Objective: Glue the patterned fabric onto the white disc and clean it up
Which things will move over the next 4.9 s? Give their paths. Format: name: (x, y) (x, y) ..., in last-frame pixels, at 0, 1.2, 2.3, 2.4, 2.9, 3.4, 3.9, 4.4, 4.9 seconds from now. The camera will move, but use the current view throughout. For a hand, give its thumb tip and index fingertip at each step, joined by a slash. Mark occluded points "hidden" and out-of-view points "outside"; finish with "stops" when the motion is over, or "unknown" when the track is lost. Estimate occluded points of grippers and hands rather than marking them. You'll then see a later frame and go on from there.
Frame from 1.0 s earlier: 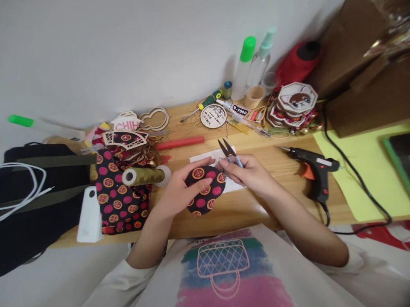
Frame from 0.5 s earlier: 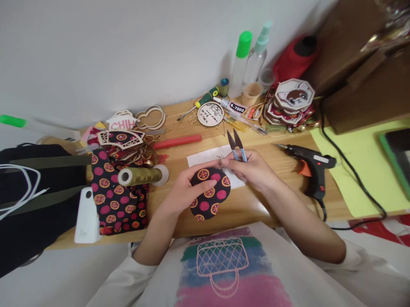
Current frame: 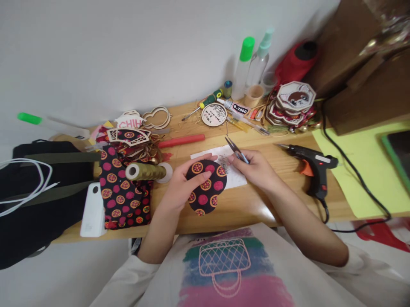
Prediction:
black patterned fabric-covered disc: (206, 187) (224, 152) (214, 163) (214, 163) (217, 166) (221, 166) (224, 164) (224, 167) (209, 174)
blue-handled thread snips: (238, 153) (268, 140) (250, 145) (249, 145) (243, 151) (247, 150) (249, 145) (248, 148) (239, 158)
left hand: (214, 173)/(212, 157) (200, 156)/(208, 158) (212, 167)/(212, 156) (212, 167)/(213, 156) (214, 171)/(218, 157) (203, 158)/(204, 147) (211, 169)/(210, 154) (214, 172)/(218, 155) (207, 177)/(207, 171)
right hand: (226, 159)/(230, 167) (243, 146)/(246, 150) (235, 149)/(242, 164) (237, 147)/(239, 164) (231, 153)/(238, 168) (231, 156)/(234, 165) (233, 152)/(236, 160) (233, 154)/(238, 162) (247, 149)/(232, 165)

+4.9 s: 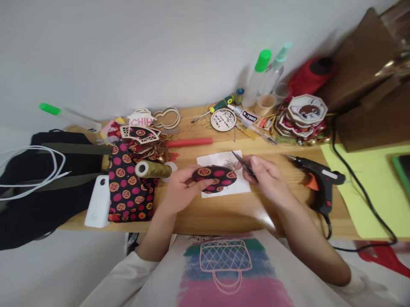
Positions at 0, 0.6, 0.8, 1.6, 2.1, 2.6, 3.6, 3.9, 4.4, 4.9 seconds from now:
black patterned fabric-covered disc: (215, 178) (214, 184) (215, 185) (217, 189) (218, 192) stops
blue-handled thread snips: (245, 165) (238, 176) (237, 175) (240, 177) (240, 179) stops
left hand: (213, 181)/(213, 176) (214, 184)/(214, 179) (215, 184)/(215, 180) (217, 188)/(218, 184) (218, 191)/(217, 189) (218, 192)/(218, 191) stops
right hand: (255, 158)/(238, 171) (240, 170)/(250, 193) (238, 169)/(254, 193) (239, 172)/(246, 191) (237, 175)/(246, 192) stops

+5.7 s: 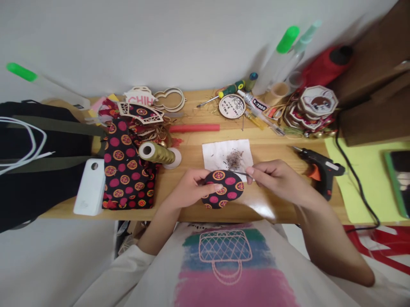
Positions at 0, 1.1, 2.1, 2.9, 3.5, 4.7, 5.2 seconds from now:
blue-handled thread snips: (246, 174) (254, 178) (248, 169) stops
left hand: (223, 188)/(224, 186) (232, 193)/(231, 190) (224, 182)/(224, 180) (226, 184)/(226, 183) stops
right hand: (245, 172)/(251, 187) (254, 175)/(256, 187) (246, 162)/(259, 179) (245, 163)/(252, 181) (247, 162)/(251, 180) (245, 167)/(253, 183) (246, 165)/(253, 181)

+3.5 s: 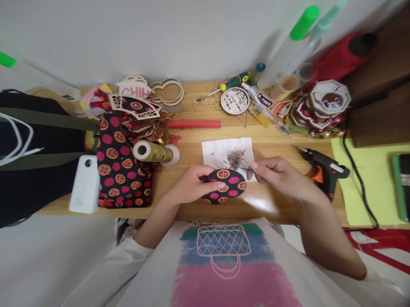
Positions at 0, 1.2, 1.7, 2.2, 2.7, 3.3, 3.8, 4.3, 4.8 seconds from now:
left hand: (227, 187)/(224, 188) (225, 188)/(219, 191) (226, 189)/(219, 192) (225, 189)/(219, 193) (224, 190)/(219, 194) (224, 187)/(220, 196) (225, 189)/(215, 197) (225, 189)/(215, 196) (225, 190)/(217, 199)
right hand: (249, 165)/(252, 182) (247, 171)/(254, 185) (248, 169)/(254, 183) (245, 174)/(255, 186) (251, 170)/(253, 183) (249, 179)/(247, 189) (250, 179)/(252, 190) unknown

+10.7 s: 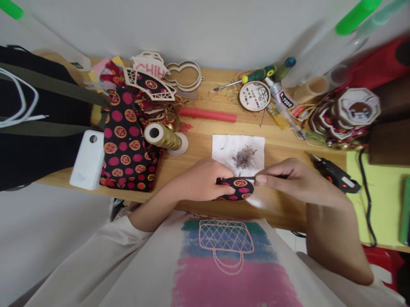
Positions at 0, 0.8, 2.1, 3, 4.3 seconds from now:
right hand: (256, 180)/(274, 193) (257, 177)/(262, 191) (257, 180)/(254, 190) (259, 181)/(264, 193) (259, 177)/(262, 188)

